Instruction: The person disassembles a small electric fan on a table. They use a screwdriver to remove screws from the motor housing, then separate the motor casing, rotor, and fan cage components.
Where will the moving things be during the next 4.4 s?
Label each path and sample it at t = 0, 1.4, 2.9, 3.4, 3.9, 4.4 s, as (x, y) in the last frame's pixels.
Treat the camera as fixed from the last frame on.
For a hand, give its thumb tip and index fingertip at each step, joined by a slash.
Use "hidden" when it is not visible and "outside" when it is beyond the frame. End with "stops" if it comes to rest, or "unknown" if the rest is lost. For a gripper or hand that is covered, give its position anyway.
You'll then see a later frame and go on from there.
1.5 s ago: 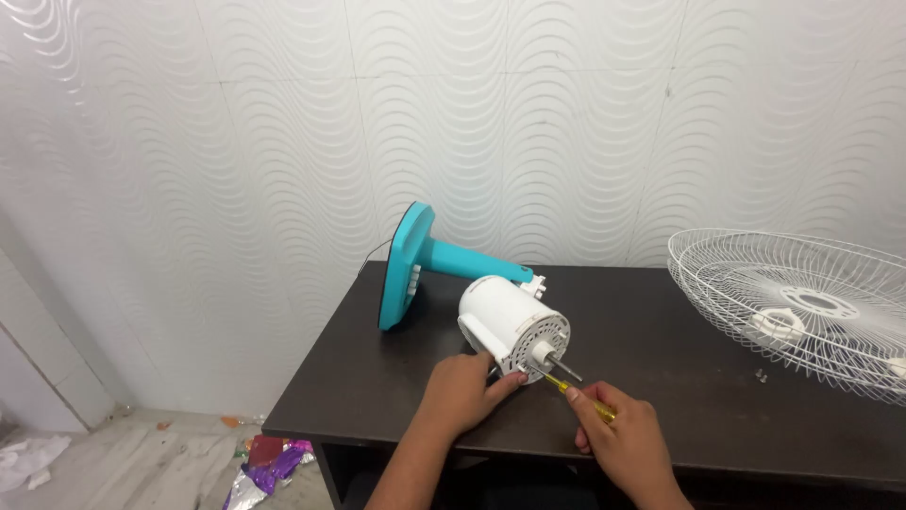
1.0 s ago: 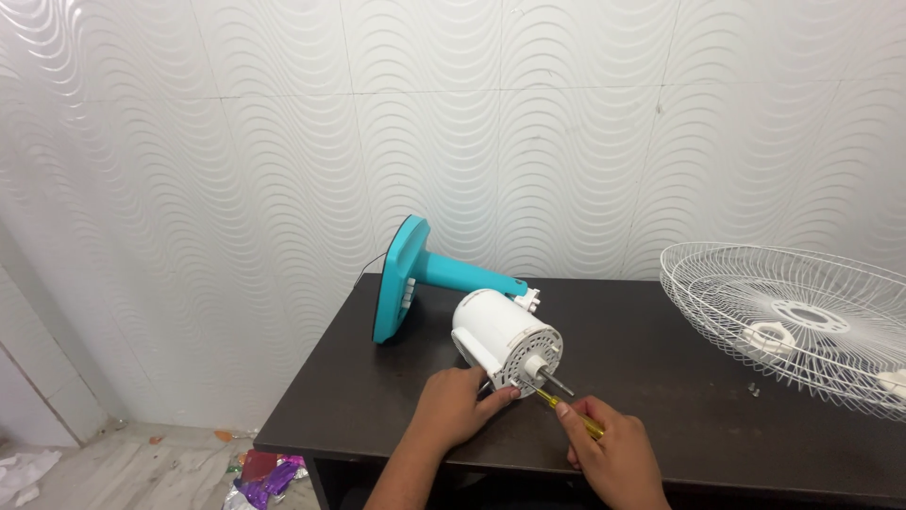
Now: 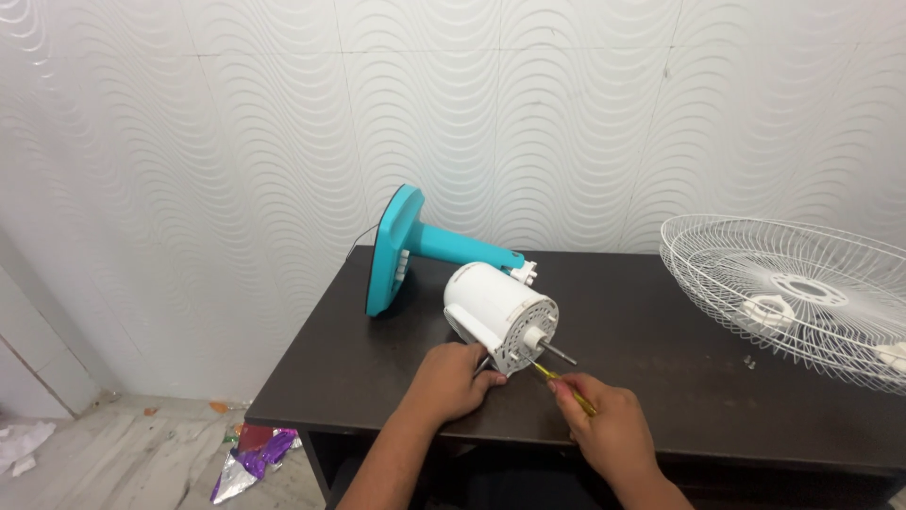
right hand: (552, 384)/(555, 388) (549, 388)/(552, 376) (562, 382)/(571, 376) (561, 381)/(562, 366) stops

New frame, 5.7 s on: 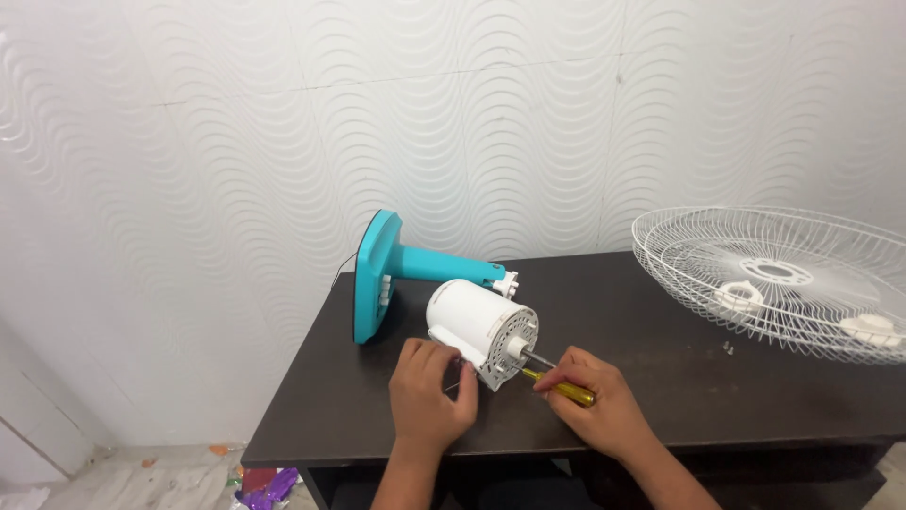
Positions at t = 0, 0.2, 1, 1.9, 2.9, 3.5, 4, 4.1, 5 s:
left hand: (468, 364)/(459, 355) (509, 384)/(505, 364) (490, 376)/(486, 366) (487, 376)/(483, 362) (480, 378)/(476, 366) (480, 375)/(473, 367) (481, 376)/(472, 361) (479, 381)/(474, 367) (481, 372)/(473, 362)
right hand: (545, 391)/(541, 387) (549, 387)/(546, 363) (535, 401)/(536, 379) (556, 385)/(555, 386) stops

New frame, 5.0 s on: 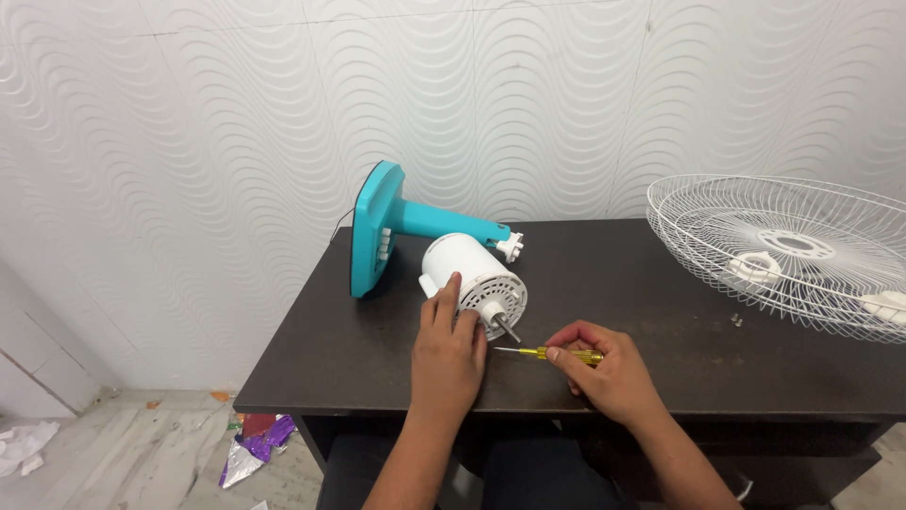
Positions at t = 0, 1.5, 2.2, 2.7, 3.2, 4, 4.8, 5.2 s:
yellow-handled screwdriver: (552, 353) (550, 359) (547, 359) (583, 316) (550, 326) (542, 326) (555, 342) (555, 342)
small metal screw: hidden hidden hidden hidden hidden hidden (591, 341) (660, 328)
left hand: (482, 329)/(474, 319) (481, 340)/(477, 326) (479, 343)/(475, 332) (479, 330)/(470, 328) (480, 329)/(469, 329) (540, 343)/(531, 331) (543, 347)/(545, 327) (517, 344)/(529, 323)
right hand: (550, 352)/(549, 353) (550, 356)/(551, 356) (549, 356)/(551, 357) (588, 316)/(581, 309) (549, 345)/(547, 325) (554, 335)/(548, 335) (587, 335)/(583, 332) (728, 342)/(736, 338)

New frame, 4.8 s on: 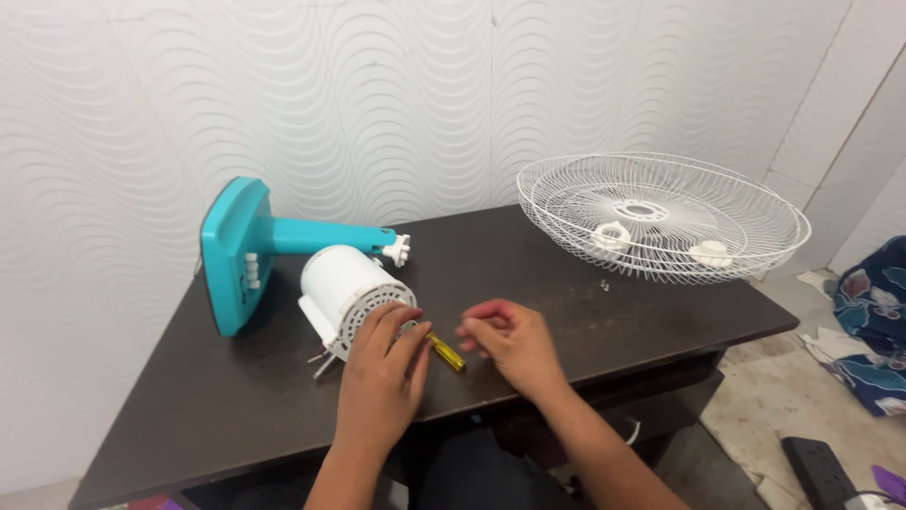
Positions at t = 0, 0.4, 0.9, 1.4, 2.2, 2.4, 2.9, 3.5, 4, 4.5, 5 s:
white fan motor: (357, 300) (356, 282) (354, 288) (350, 287) (351, 296) (344, 293) (350, 292) (343, 282) (342, 293) stops
yellow-handled screwdriver: (442, 348) (442, 348) (442, 348) (442, 348) (442, 348) (442, 348) (442, 348) (449, 317) (443, 327) stops
small metal screw: (466, 334) (530, 309) (596, 283) stops
left hand: (425, 347)/(423, 326) (399, 349)/(408, 325) (401, 351)/(406, 324) (401, 360)/(403, 330) (404, 368)/(408, 338) (384, 367)/(390, 337) (402, 344)/(399, 278) (396, 295)/(372, 256) (343, 283)/(303, 254) (364, 293)/(301, 256) (366, 302)/(299, 263)
right hand: (472, 323)/(468, 321) (597, 303)/(603, 297) (586, 344)/(592, 319) (560, 340)/(584, 303) (556, 316)/(584, 282) (554, 325)/(570, 299) (441, 359)/(452, 322) (448, 319)/(462, 319) (439, 326)/(451, 324) (436, 331)/(431, 310) (407, 317)/(406, 301)

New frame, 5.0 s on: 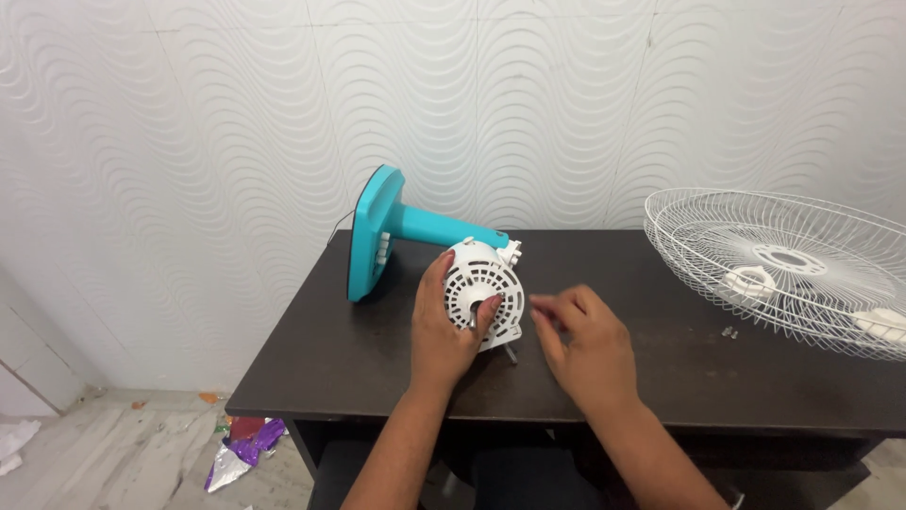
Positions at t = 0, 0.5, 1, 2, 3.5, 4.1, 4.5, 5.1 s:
small metal screw: hidden (503, 305) (517, 293) (693, 340) (733, 332) (737, 333) hidden hidden
left hand: (498, 301)/(448, 256) (500, 307)/(452, 265) (503, 303)/(453, 259) (490, 333)/(429, 289) (491, 349)/(430, 288) (491, 349)/(431, 289) (488, 349)/(431, 289) (483, 351)/(429, 290)
right hand: (532, 323)/(533, 308) (506, 312)/(510, 303) (515, 299)/(527, 291) (678, 349)/(708, 323) (650, 342)/(708, 333) (720, 347)/(750, 333) (729, 347)/(738, 329) (728, 348)/(735, 329)

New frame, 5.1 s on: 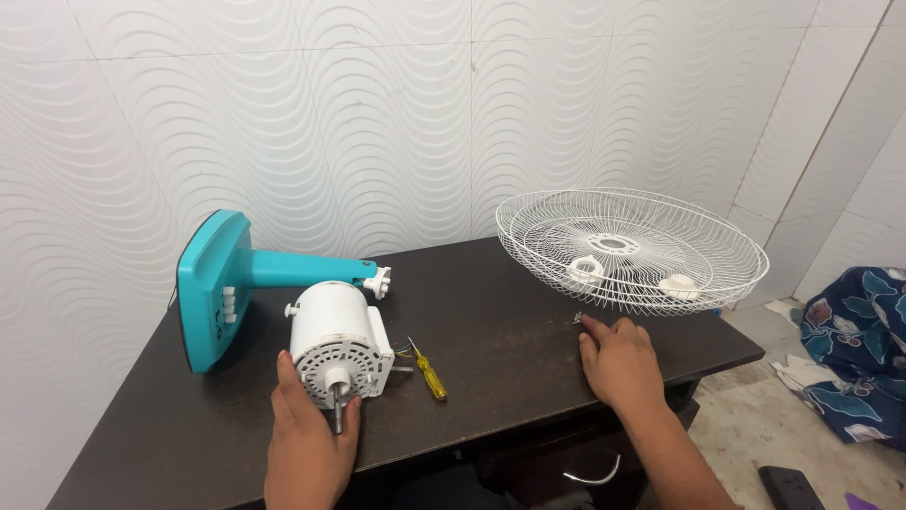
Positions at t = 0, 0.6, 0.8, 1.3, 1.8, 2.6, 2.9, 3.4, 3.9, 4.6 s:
white fan motor: (338, 343) (342, 341) (336, 347) (333, 343) (326, 348) (366, 346) (377, 344) (375, 345) (368, 350) (349, 359)
yellow-handled screwdriver: (429, 371) (429, 371) (429, 371) (429, 371) (438, 324) (439, 337) (454, 334) (453, 350) (426, 336) (428, 344)
left hand: (352, 402)/(277, 350) (355, 399)/(280, 347) (351, 399)/(276, 350) (315, 402)/(275, 354) (359, 391)/(269, 363) (377, 354)/(353, 301) (395, 352)/(365, 301) (392, 351)/(351, 306) (390, 356)/(341, 311) (366, 370)/(322, 313)
right hand: (583, 337)/(587, 318) (582, 340)/(580, 323) (580, 336)/(576, 321) (442, 393)/(455, 349) (444, 331)/(456, 333) (436, 346)/(437, 320) (462, 347)/(457, 326) (465, 352)/(457, 343) (426, 328)/(437, 339) (422, 343)/(422, 355)

